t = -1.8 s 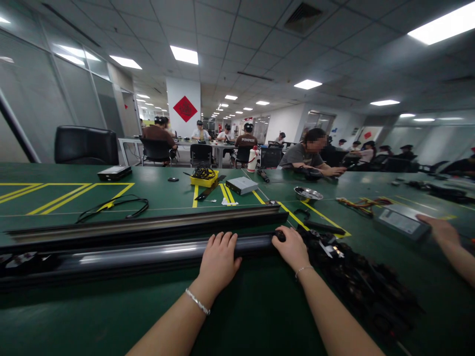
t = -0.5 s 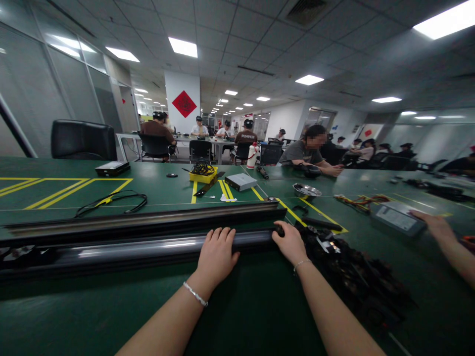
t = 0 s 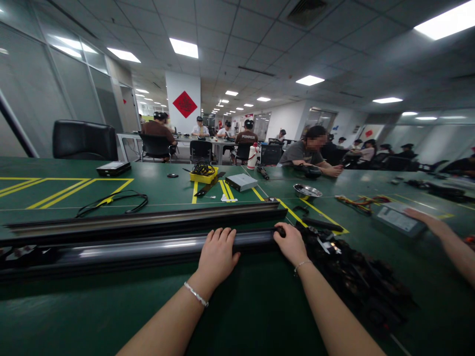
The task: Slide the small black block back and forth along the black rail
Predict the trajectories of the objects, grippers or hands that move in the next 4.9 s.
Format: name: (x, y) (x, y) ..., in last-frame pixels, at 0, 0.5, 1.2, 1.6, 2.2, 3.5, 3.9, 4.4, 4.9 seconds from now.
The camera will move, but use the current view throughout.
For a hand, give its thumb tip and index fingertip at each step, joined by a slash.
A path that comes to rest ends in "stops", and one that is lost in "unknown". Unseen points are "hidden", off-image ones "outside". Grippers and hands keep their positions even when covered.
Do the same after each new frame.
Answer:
right hand: (277, 233)/(274, 228) (278, 232)/(276, 226) (280, 232)/(277, 225) (280, 232)/(278, 226) (281, 233)/(278, 226) (283, 232)/(283, 222) (283, 232)/(286, 223) stops

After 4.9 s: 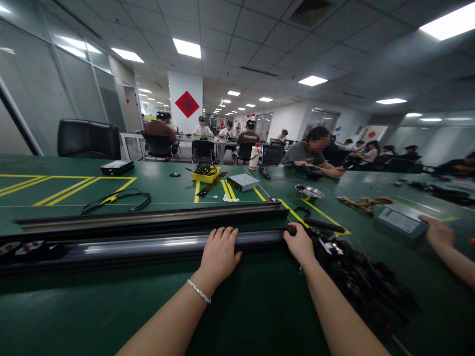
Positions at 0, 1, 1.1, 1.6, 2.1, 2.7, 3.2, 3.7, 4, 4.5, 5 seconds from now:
small black block: (292, 230) (295, 230) (296, 230) (296, 229) (298, 229) (299, 230) (301, 229) (302, 229) (301, 229) hidden hidden
right hand: (287, 232)/(288, 226) (291, 231)/(291, 225) (291, 231)/(292, 225) (292, 231)/(293, 224) (294, 230)/(295, 224) (295, 230)/(297, 224) (297, 231)/(299, 224) (301, 231)/(302, 223) (310, 230)/(308, 221) (319, 230)/(321, 218) (238, 245)/(232, 231)

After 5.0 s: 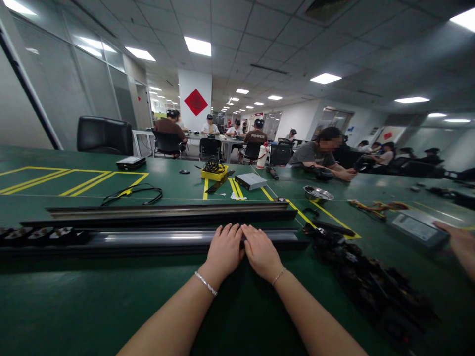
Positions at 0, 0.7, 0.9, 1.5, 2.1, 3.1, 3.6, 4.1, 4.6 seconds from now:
small black block: (81, 235) hidden hidden hidden (84, 234) (90, 233) (90, 234) (91, 232) (94, 233)
left hand: (244, 247)/(245, 229) (140, 236)/(142, 220) (108, 234)/(99, 219) (93, 233)/(80, 221) (89, 233)/(85, 221) (88, 234)/(93, 223) (92, 233)/(94, 223) (93, 234)/(92, 219) (98, 234)/(95, 225)
right hand: (247, 242)/(240, 229) (237, 234)/(233, 226) (237, 234)/(233, 226) (188, 248)/(191, 231) (189, 252)/(190, 233) (189, 253)/(190, 233) unknown

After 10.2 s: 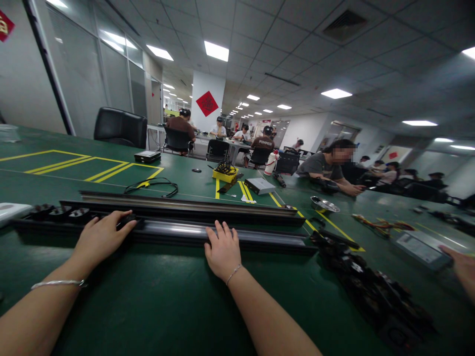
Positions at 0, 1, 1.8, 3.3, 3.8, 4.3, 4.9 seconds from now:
left hand: (134, 221)/(128, 214) (135, 221)/(131, 214) (136, 222)/(133, 214) (137, 220)/(138, 214) stops

